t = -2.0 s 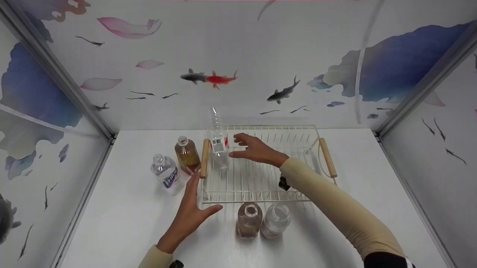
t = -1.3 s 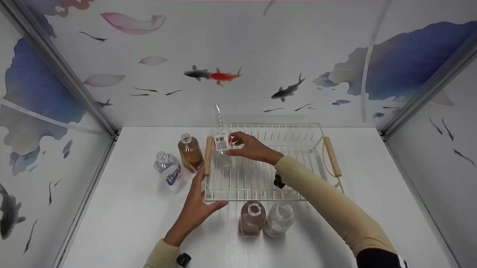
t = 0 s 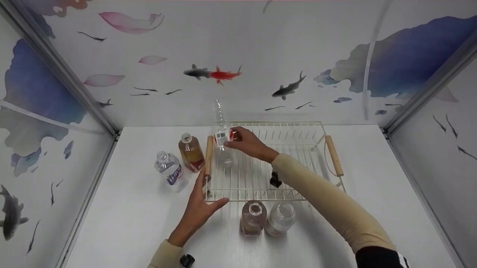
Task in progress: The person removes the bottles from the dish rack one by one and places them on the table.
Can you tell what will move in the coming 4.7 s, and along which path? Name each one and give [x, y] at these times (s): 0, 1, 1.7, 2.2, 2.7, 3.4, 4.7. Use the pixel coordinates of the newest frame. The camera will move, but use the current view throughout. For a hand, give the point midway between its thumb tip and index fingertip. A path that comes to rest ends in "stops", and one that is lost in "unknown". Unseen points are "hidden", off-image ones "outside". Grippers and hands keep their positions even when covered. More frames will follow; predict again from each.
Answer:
clear plastic bottle with red and white label: [223, 133] [244, 129] [263, 135] [271, 142] [273, 143] [275, 147] [269, 154]
right hand: [231, 137] [252, 137] [271, 144] [279, 150] [281, 150] [284, 156] [283, 165]

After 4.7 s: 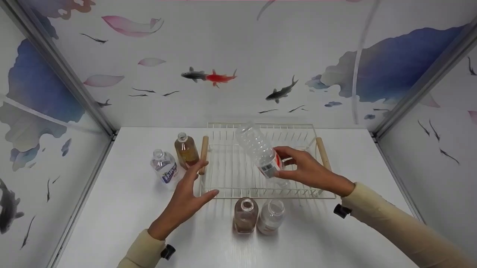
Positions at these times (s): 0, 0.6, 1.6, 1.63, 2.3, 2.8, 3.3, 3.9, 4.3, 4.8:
clear plastic bottle with red and white label: [261, 153] [259, 160] [255, 168] [255, 168] [254, 169] [252, 173] [251, 175] [248, 175] stops
left hand: [217, 176] [224, 174] [237, 171] [237, 170] [238, 170] [241, 175] [243, 177] [244, 179] stops
right hand: [274, 164] [275, 168] [275, 171] [275, 171] [273, 172] [271, 172] [267, 175] [262, 176] [258, 177] [256, 178]

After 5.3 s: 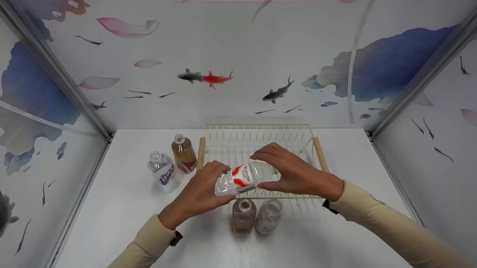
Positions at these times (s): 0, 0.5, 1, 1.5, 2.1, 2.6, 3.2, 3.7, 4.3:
clear plastic bottle with red and white label: [240, 177] [231, 176] [218, 175] [197, 175] [186, 179] [178, 186] [176, 190] [173, 192] [171, 194]
left hand: [238, 184] [226, 183] [215, 182] [200, 182] [191, 185] [186, 191] [184, 193] [181, 196] [178, 196]
right hand: [258, 174] [264, 169] [274, 165] [282, 165] [287, 164] [289, 164] stops

